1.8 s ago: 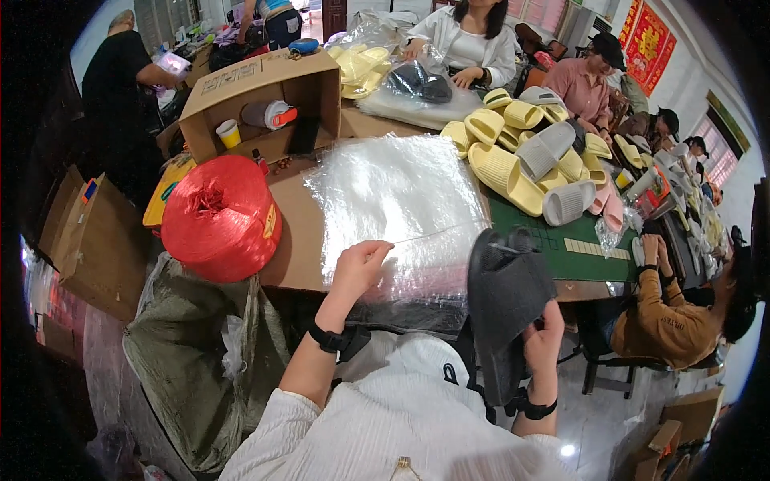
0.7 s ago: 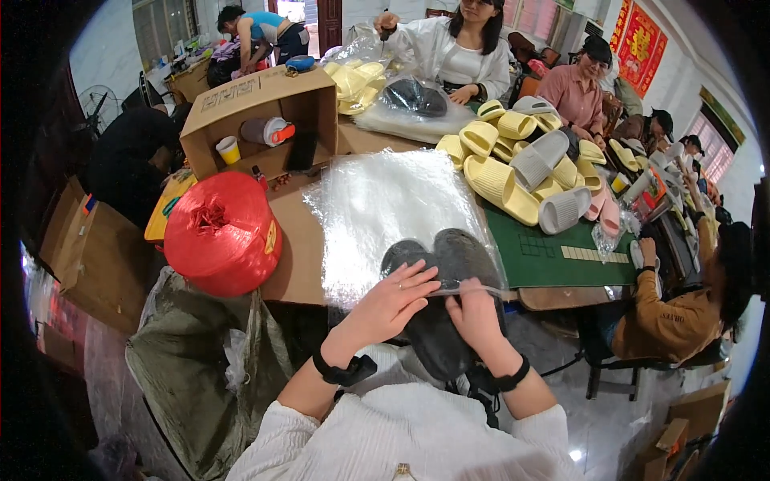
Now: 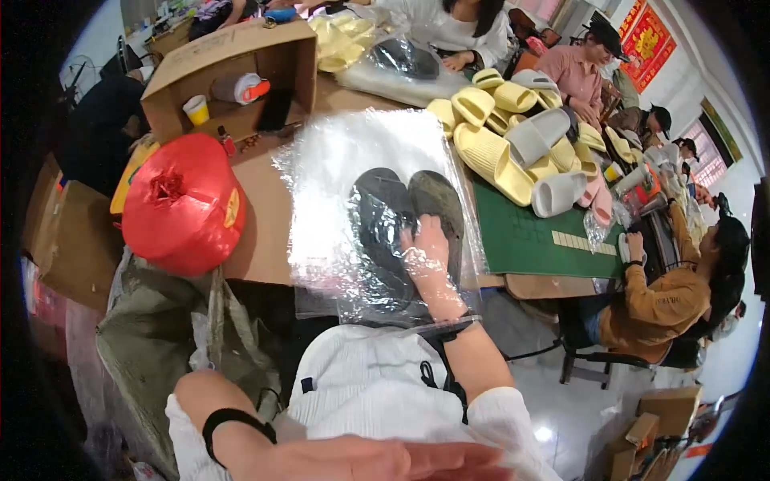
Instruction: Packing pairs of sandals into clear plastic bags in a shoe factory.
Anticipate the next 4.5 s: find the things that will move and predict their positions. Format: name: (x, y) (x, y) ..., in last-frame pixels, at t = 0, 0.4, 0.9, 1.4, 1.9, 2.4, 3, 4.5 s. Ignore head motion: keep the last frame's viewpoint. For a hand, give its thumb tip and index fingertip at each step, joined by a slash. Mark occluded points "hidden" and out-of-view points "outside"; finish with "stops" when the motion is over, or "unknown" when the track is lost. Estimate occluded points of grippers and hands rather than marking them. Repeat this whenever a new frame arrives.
left hand: (402, 446)/(489, 445) (420, 442)/(497, 443) (287, 232)/(292, 229) (291, 225)/(296, 221) (295, 210)/(310, 210) (301, 181)/(311, 178) (332, 292)/(336, 299) (337, 227)/(336, 230)

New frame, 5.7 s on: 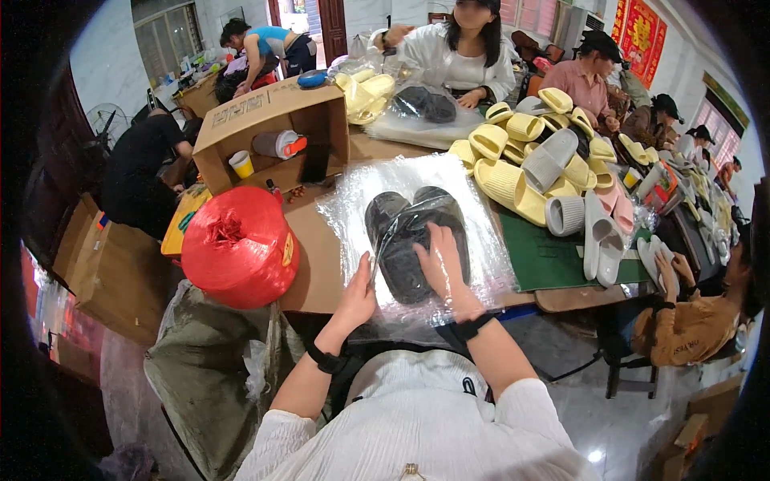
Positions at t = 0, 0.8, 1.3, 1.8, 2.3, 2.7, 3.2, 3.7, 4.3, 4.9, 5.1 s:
pair of black sandals: (413, 240) (418, 244) (418, 244) (418, 244) (422, 244) (426, 251) (422, 250) (424, 237) (211, 256) (259, 371) hidden
clear plastic bag: (415, 240) (417, 243) (420, 242) (422, 246) (425, 243) (428, 243) (423, 240) (423, 234) (201, 255) (258, 371) hidden
left hand: (370, 286)/(366, 251) (375, 286)/(362, 249) (382, 316)/(369, 290) (366, 305)/(370, 304) (356, 291)/(365, 287) (373, 298)/(378, 302) (391, 294)/(374, 277) (421, 306)/(417, 282) (278, 297)/(261, 293) (254, 377)/(249, 369) (246, 353)/(244, 345)
right hand: (420, 248)/(433, 228) (483, 273)/(496, 256) (491, 289)/(492, 279) (493, 286)/(492, 288) (508, 272)/(502, 271) (497, 278)/(495, 276) (459, 294)/(480, 270) (458, 305)/(481, 274) (483, 288)/(489, 266) (472, 294)/(476, 275) (469, 303)/(475, 284)

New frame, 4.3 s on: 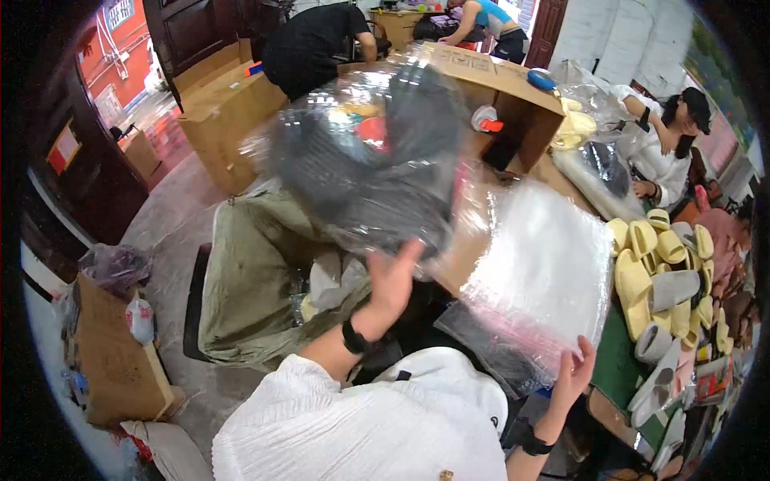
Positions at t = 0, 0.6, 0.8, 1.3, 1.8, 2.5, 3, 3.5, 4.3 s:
pair of black sandals: (367, 162) (322, 283) hidden hidden hidden hidden hidden hidden hidden
clear plastic bag: (367, 156) (322, 283) hidden hidden hidden hidden hidden hidden hidden
pair of light gray sandals: (653, 387) (653, 387) (653, 387) (653, 387) (653, 387) (682, 371) (648, 282) (575, 294) (566, 299)
left hand: (417, 242)/(398, 227) (315, 285)/(315, 275) (332, 264)/(331, 255) (500, 322)/(514, 285) (507, 310)/(515, 281) (510, 310)/(517, 282) unknown
right hand: (567, 354)/(582, 339) (550, 351)/(564, 339) (543, 357)/(558, 346) (534, 349)/(553, 340) (618, 378)/(644, 386) (653, 389)/(661, 390) (616, 336)/(647, 326) (535, 351)/(553, 318) (564, 306)/(583, 302)

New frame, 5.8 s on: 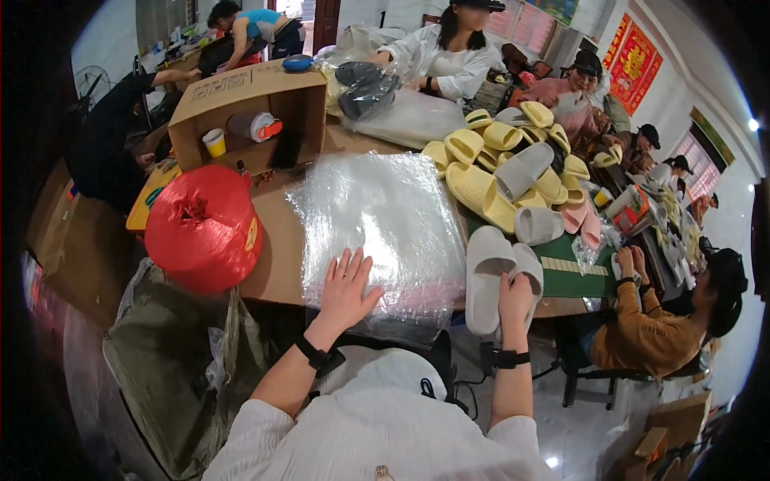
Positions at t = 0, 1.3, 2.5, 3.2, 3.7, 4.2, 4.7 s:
pair of light gray sandals: (500, 277) (520, 306) (437, 323) (429, 307) (396, 235) (382, 230) (387, 234)
clear plastic bag: (379, 231) (384, 236) (385, 227) (399, 235) (393, 234) (383, 230) (387, 237)
left hand: (380, 291)/(367, 259) (382, 303)/(387, 284) (385, 267)/(386, 260) (420, 301)/(431, 287) (418, 313)/(435, 302) (360, 294)/(370, 289) (320, 277)/(321, 302)
right hand: (502, 273)/(510, 281) (528, 313)/(529, 303) (457, 341)/(464, 322) (434, 314)/(443, 311) (393, 240)/(405, 245) (384, 261)/(396, 238) (486, 270)/(481, 273)

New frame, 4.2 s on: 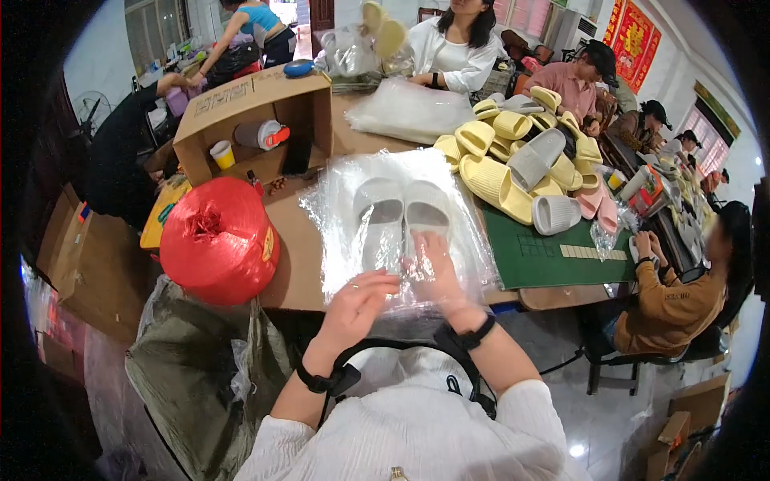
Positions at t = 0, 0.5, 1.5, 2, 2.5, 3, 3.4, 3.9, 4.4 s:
left hand: (384, 296)/(394, 290) (342, 280)/(344, 304) (347, 280)/(355, 275) (347, 287)/(348, 269) (405, 284)/(387, 246) (399, 275)/(360, 247) (400, 275)/(367, 247) stops
right hand: (406, 260)/(416, 235) (509, 263)/(504, 266) (499, 255)/(494, 256) (492, 271)/(497, 253) (429, 276)/(456, 244) (437, 274)/(462, 248) stops

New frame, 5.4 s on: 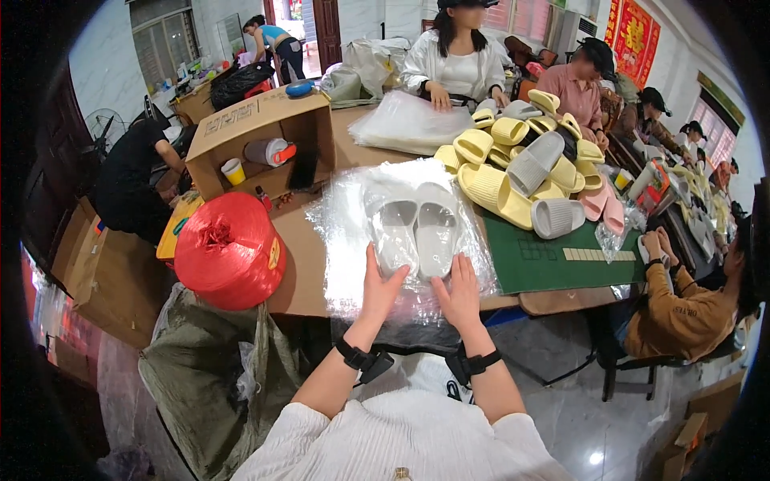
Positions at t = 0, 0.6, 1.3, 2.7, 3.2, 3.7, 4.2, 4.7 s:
pair of light gray sandals: (415, 232) (430, 234) (194, 238) hidden hidden hidden hidden hidden
clear plastic bag: (415, 233) (428, 237) (194, 238) hidden hidden hidden hidden hidden
pair of gray ribbed sandals: (558, 218) (558, 218) (558, 218) (558, 218) (558, 218) (564, 222) (556, 177) (474, 212)
left hand: (406, 266)/(380, 246) (396, 288)/(398, 265) (255, 292)/(243, 283) (252, 341)/(250, 349) (395, 302)/(395, 265) (404, 300)/(399, 270) stops
right hand: (436, 280)/(460, 257) (449, 278)/(455, 265) (477, 271)/(472, 265) (458, 289)/(462, 280) (457, 288)/(459, 279) (561, 215)/(580, 213) (577, 172)/(573, 172) (493, 195)/(489, 186)

